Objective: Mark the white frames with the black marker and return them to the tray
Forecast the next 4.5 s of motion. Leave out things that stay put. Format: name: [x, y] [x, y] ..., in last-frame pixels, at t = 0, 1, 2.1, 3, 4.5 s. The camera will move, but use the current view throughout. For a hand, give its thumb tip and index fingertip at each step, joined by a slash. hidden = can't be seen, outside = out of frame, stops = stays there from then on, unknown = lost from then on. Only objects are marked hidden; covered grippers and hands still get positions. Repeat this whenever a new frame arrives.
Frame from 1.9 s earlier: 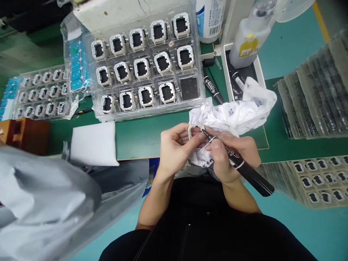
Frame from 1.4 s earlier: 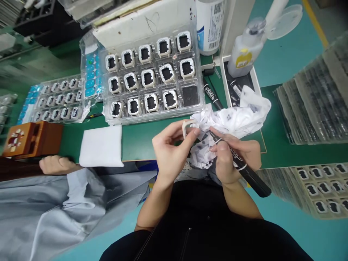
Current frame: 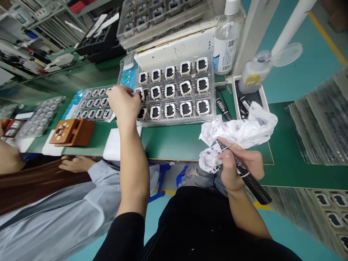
black marker: [245, 173] [239, 168] [233, 170] [238, 168] [248, 170]
white square frame: [139, 94] [204, 139] [207, 141] [207, 142] [137, 92]
left hand: [141, 94]/[132, 94] [219, 139]/[210, 142] [212, 143]/[204, 152] [210, 143]/[205, 152] [144, 91]/[135, 89]
right hand: [220, 153]/[229, 152] [213, 150]/[220, 147] [212, 147]/[214, 145] [214, 146]/[216, 145] [223, 145]/[226, 148]

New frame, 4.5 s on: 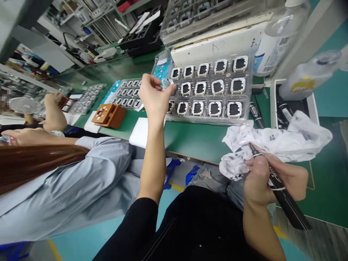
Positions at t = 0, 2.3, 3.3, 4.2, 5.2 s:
black marker: [279, 188] [274, 189] [269, 184] [268, 185] [274, 185]
white square frame: [185, 88] [231, 139] [234, 144] stops
left hand: [175, 87]/[167, 85] [243, 141]/[235, 141] [239, 147]/[231, 153] [236, 146]/[231, 153] [246, 149]/[234, 148]
right hand: [252, 154]/[253, 158] [247, 159]/[244, 159] [238, 154]/[247, 153] [242, 154]/[247, 152] [243, 155]/[249, 155]

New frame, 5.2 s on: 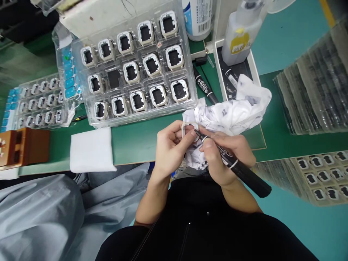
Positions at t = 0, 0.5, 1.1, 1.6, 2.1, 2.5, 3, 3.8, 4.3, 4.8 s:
black marker: [235, 165] [236, 163] [264, 174] [206, 170] [225, 175] [236, 175] [225, 173] [218, 166] [232, 170] [249, 164]
crumpled white cloth: [228, 115] [228, 115] [228, 115] [228, 115] [228, 115] [228, 115] [228, 115] [226, 117] [227, 120] [230, 124]
white square frame: [190, 130] [191, 129] [176, 131] [152, 132] [170, 133] [172, 137] [189, 134] [197, 139] [193, 136] [177, 129]
left hand: [204, 131]/[194, 134] [207, 130]/[195, 133] [187, 125]/[183, 130] [153, 130]/[162, 130] [171, 133]/[177, 128] [177, 138]/[177, 130] [192, 138]/[192, 126] [198, 144]/[197, 127] [197, 140]/[194, 128] [183, 131]/[181, 122]
right hand: [202, 141]/[206, 140] [205, 143]/[211, 141] [230, 153]/[241, 147] [196, 155]/[184, 157] [203, 153]/[205, 160] [213, 154]/[223, 164] [202, 158]/[210, 161] [209, 153]/[203, 150] [219, 159]/[220, 153] [221, 140]/[239, 141]

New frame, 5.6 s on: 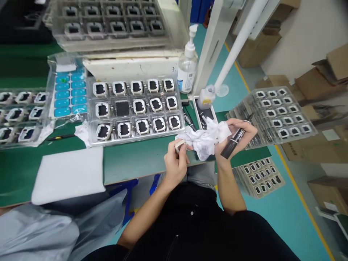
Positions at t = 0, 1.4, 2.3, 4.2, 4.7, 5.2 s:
black marker: [235, 138] [221, 93] [220, 93] [238, 148] [245, 141] [239, 144]
crumpled white cloth: [206, 138] [202, 126] [202, 125] [208, 135] [212, 135] [211, 134]
white square frame: [180, 146] [186, 151] [186, 149] [207, 165] [189, 141] [192, 139]
left hand: [185, 145]/[184, 144] [189, 149]/[192, 150] [189, 148]/[191, 149] [210, 164]/[212, 155] [197, 141]/[192, 140] [202, 135]/[194, 139]
right hand: [225, 127]/[233, 128] [214, 88]/[220, 86] [213, 91]/[219, 87] [219, 148]/[234, 138] [235, 128]/[240, 134] unknown

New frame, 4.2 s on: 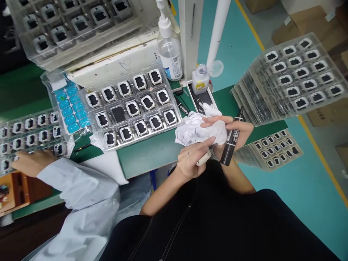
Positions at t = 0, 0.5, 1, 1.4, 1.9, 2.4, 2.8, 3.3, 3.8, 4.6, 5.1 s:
black marker: [232, 139] [244, 128] [235, 133] [228, 137] [216, 138] [219, 136] [225, 132] [218, 133] [208, 130] [216, 141] [199, 144]
crumpled white cloth: [200, 130] [208, 126] [205, 127] [203, 127] [198, 127] [200, 128] [202, 131] [198, 129] [198, 125] [202, 124] [202, 124]
white square frame: [203, 158] [186, 135] [187, 134] [187, 134] [190, 134] [189, 132] [188, 134] [190, 133] [184, 136] [105, 114] [116, 115]
left hand: [207, 156]/[206, 149] [193, 134]/[190, 133] [194, 130]/[191, 133] [196, 130]/[191, 133] [196, 132]/[196, 134] [195, 130]/[195, 133] [199, 130]/[193, 133] [195, 132]/[196, 134] [188, 134]/[189, 136] [115, 111]/[101, 114] [124, 109]/[120, 113]
right hand: [213, 142]/[229, 128] [230, 116]/[239, 120] unknown

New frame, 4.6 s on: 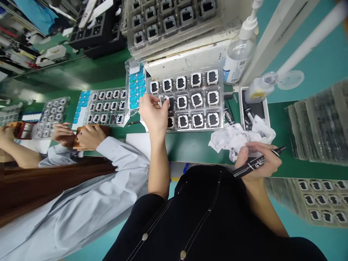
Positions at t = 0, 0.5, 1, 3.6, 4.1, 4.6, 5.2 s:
black marker: [257, 162] [238, 158] [244, 162] [234, 165] [235, 164] [236, 164] [240, 164]
white square frame: [158, 102] [165, 105] hidden [174, 106] stops
white square frame: [182, 102] [182, 102] [185, 106] [214, 141] stops
left hand: [166, 102]/[157, 102] [173, 102]/[170, 105] [192, 107]/[184, 107] [216, 142]/[214, 146] [217, 142]/[213, 146] [218, 141]/[214, 147] [222, 141]/[215, 143]
right hand: [240, 148]/[254, 147] [224, 146]/[230, 143] [232, 158]/[229, 142] [215, 145]/[216, 148] unknown

